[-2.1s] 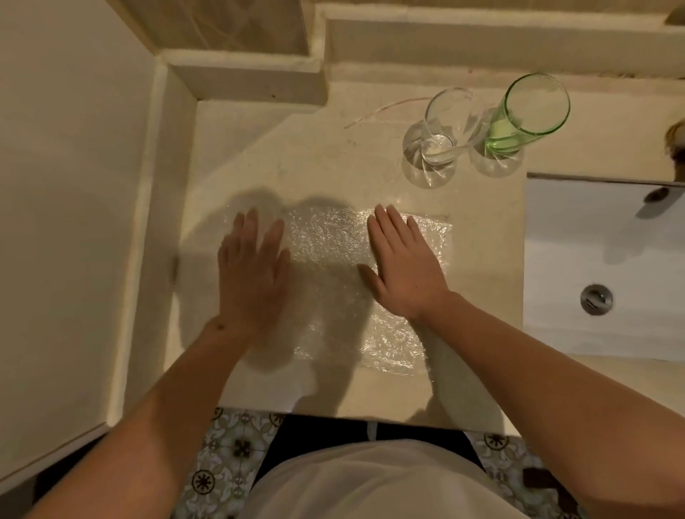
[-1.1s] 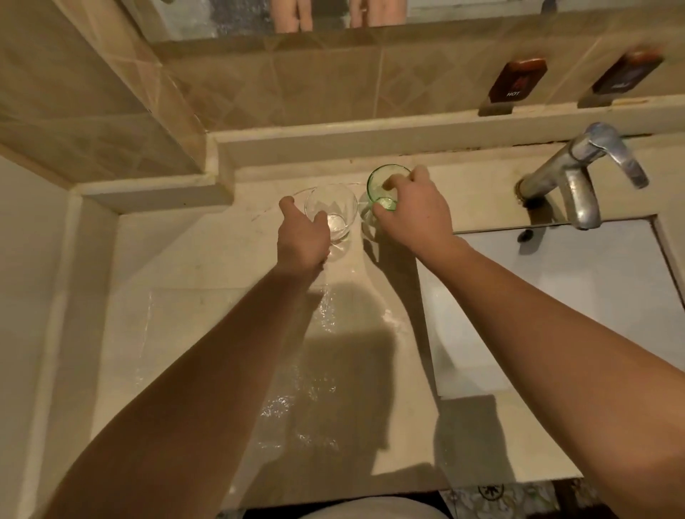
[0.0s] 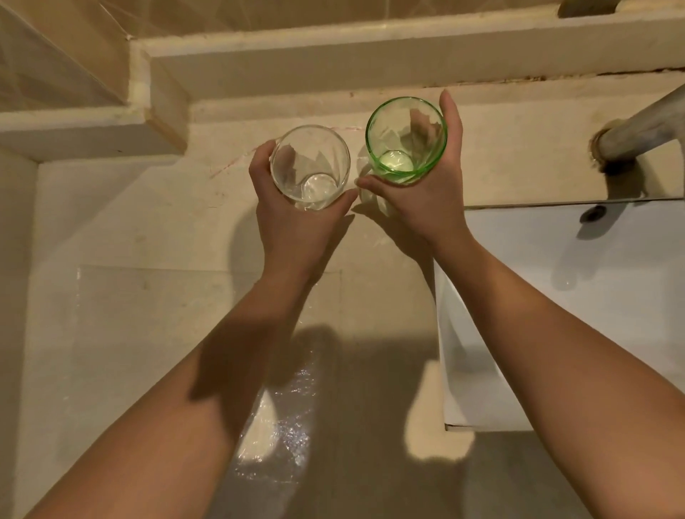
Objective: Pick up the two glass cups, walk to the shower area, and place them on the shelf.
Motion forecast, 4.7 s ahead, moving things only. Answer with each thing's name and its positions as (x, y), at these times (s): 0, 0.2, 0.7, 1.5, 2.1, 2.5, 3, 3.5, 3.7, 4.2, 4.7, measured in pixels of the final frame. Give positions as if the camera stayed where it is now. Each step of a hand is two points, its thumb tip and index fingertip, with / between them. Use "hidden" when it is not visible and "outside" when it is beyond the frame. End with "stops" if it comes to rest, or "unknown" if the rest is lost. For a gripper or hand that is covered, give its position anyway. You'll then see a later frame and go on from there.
clear glass cup: (311, 168) (314, 164) (328, 131) (667, 28) hidden outside hidden hidden hidden hidden hidden
green glass cup: (405, 141) (404, 139) (460, 127) hidden hidden hidden hidden hidden hidden hidden hidden
left hand: (354, 194)/(283, 149) (360, 185)/(283, 138) (386, 156)/(289, 97) unknown
right hand: (360, 185)/(439, 106) (356, 179)/(436, 104) (393, 154)/(479, 96) unknown

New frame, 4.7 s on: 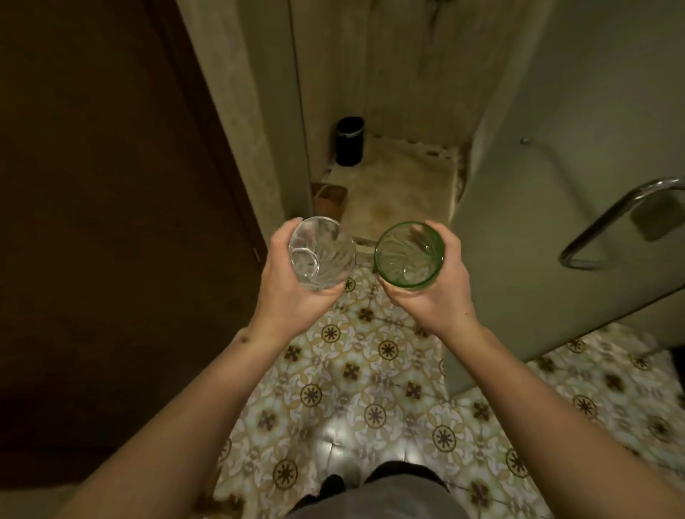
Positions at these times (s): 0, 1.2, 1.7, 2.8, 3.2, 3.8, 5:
clear glass cup: (319, 255) (420, 62) (404, 11) outside outside outside outside
green glass cup: (409, 256) (464, 66) (443, 15) outside outside outside outside
left hand: (348, 279)/(300, 219) (433, 79)/(417, 39) (416, 19)/outside outside outside outside outside
right hand: (377, 282)/(425, 220) (444, 77)/(477, 46) (426, 24)/(451, 3) outside outside outside outside

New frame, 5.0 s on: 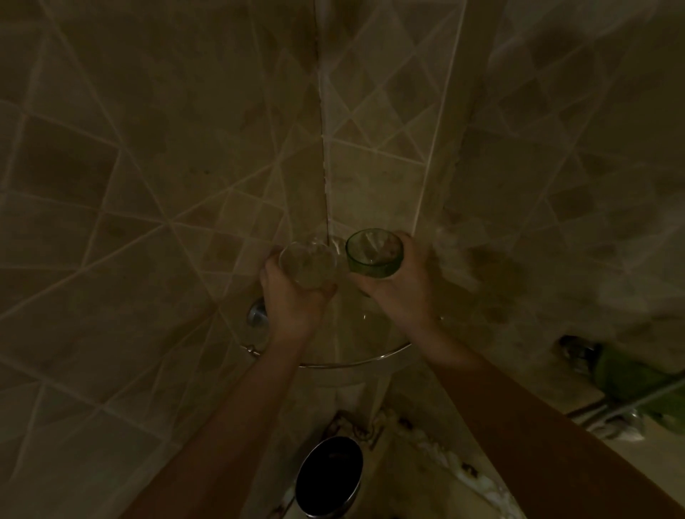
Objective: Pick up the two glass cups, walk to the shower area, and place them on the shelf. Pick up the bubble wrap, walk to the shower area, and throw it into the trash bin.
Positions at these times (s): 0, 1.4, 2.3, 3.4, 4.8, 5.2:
green glass cup: (375, 255) (365, 257) (357, 258) hidden hidden hidden
left hand: (339, 284)/(294, 253) (329, 288)/(274, 265) (326, 284)/(280, 267) unknown
right hand: (347, 276)/(383, 239) (342, 282)/(380, 245) (336, 282)/(374, 251) outside unknown

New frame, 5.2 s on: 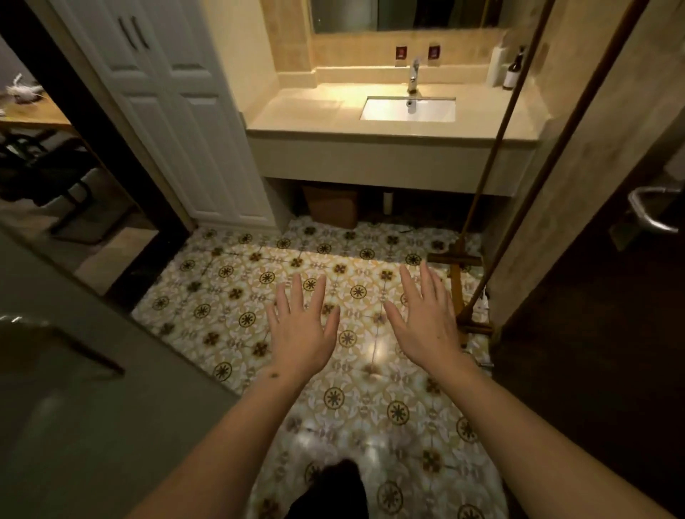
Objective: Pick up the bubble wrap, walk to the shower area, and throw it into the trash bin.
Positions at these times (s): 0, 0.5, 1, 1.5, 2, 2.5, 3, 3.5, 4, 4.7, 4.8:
left hand: (335, 305)/(318, 274) (370, 165)/(357, 150) (352, 108)/(338, 99) (335, 98)/(323, 93) (306, 100)/(299, 97) (293, 97)/(285, 98) (290, 94)/(286, 93) (303, 93)/(304, 91) (306, 100)/(315, 98) (303, 104)/(309, 101) (303, 104)/(309, 99)
right hand: (389, 298)/(407, 262) (394, 164)/(405, 143) (372, 112)/(378, 96) (353, 98)/(356, 87) (333, 98)/(341, 94) (328, 100)/(336, 102) (324, 98)/(335, 100) (313, 100)/(323, 105) (305, 119)/(299, 109) (299, 119)/(301, 117) (299, 119)/(302, 121)

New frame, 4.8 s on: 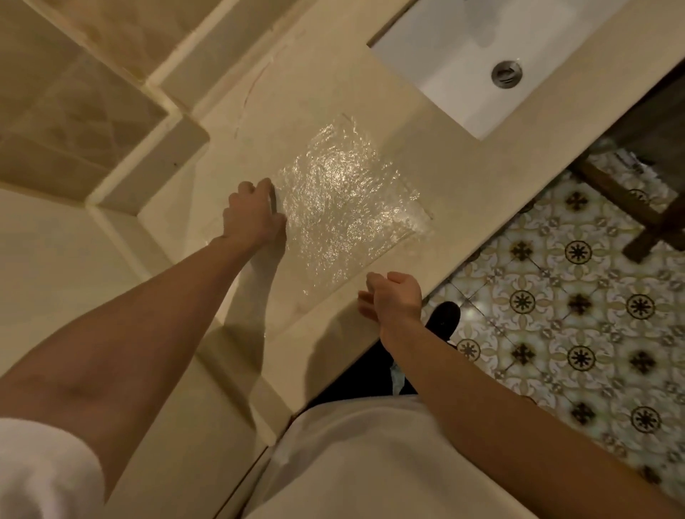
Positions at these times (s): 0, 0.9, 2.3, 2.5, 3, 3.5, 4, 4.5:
clear bubble wrap sheet: (319, 229) (411, 222) outside outside outside outside outside outside
left hand: (282, 217)/(268, 188) (351, 194)/(345, 174) outside outside outside outside unknown
right hand: (370, 277)/(380, 275) (490, 240)/(501, 235) outside outside outside outside unknown

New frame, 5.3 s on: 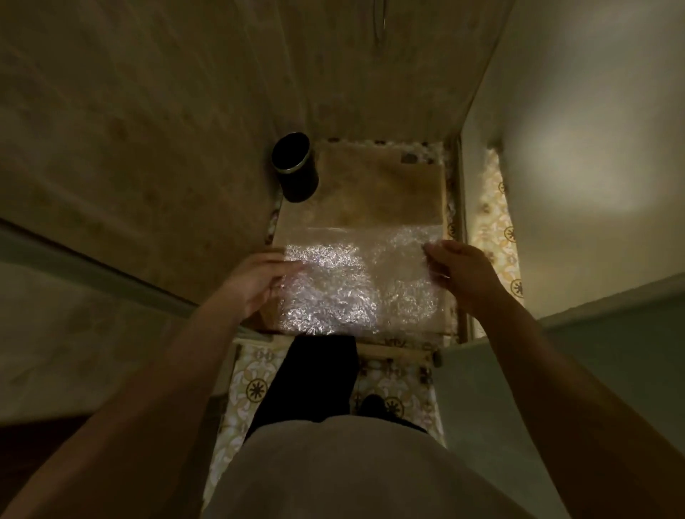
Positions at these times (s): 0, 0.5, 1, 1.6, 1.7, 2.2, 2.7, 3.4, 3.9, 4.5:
clear bubble wrap sheet: (362, 280) (376, 163) (348, 68) (358, 11) (363, 8) outside outside outside outside (316, 33)
left hand: (301, 266)/(295, 261) (329, 147)/(331, 150) (299, 74)/(301, 72) (308, 26)/(308, 17) (309, 23)/(314, 12) (310, 5)/outside (303, 4)/(303, 1) (303, 18)/(299, 8) (298, 13)/outside (280, 50)/(276, 46)
right hand: (425, 247)/(425, 254) (431, 149)/(430, 153) (400, 45)/(396, 54) (405, 2)/(399, 1) outside outside outside outside outside (354, 16)/(351, 10)

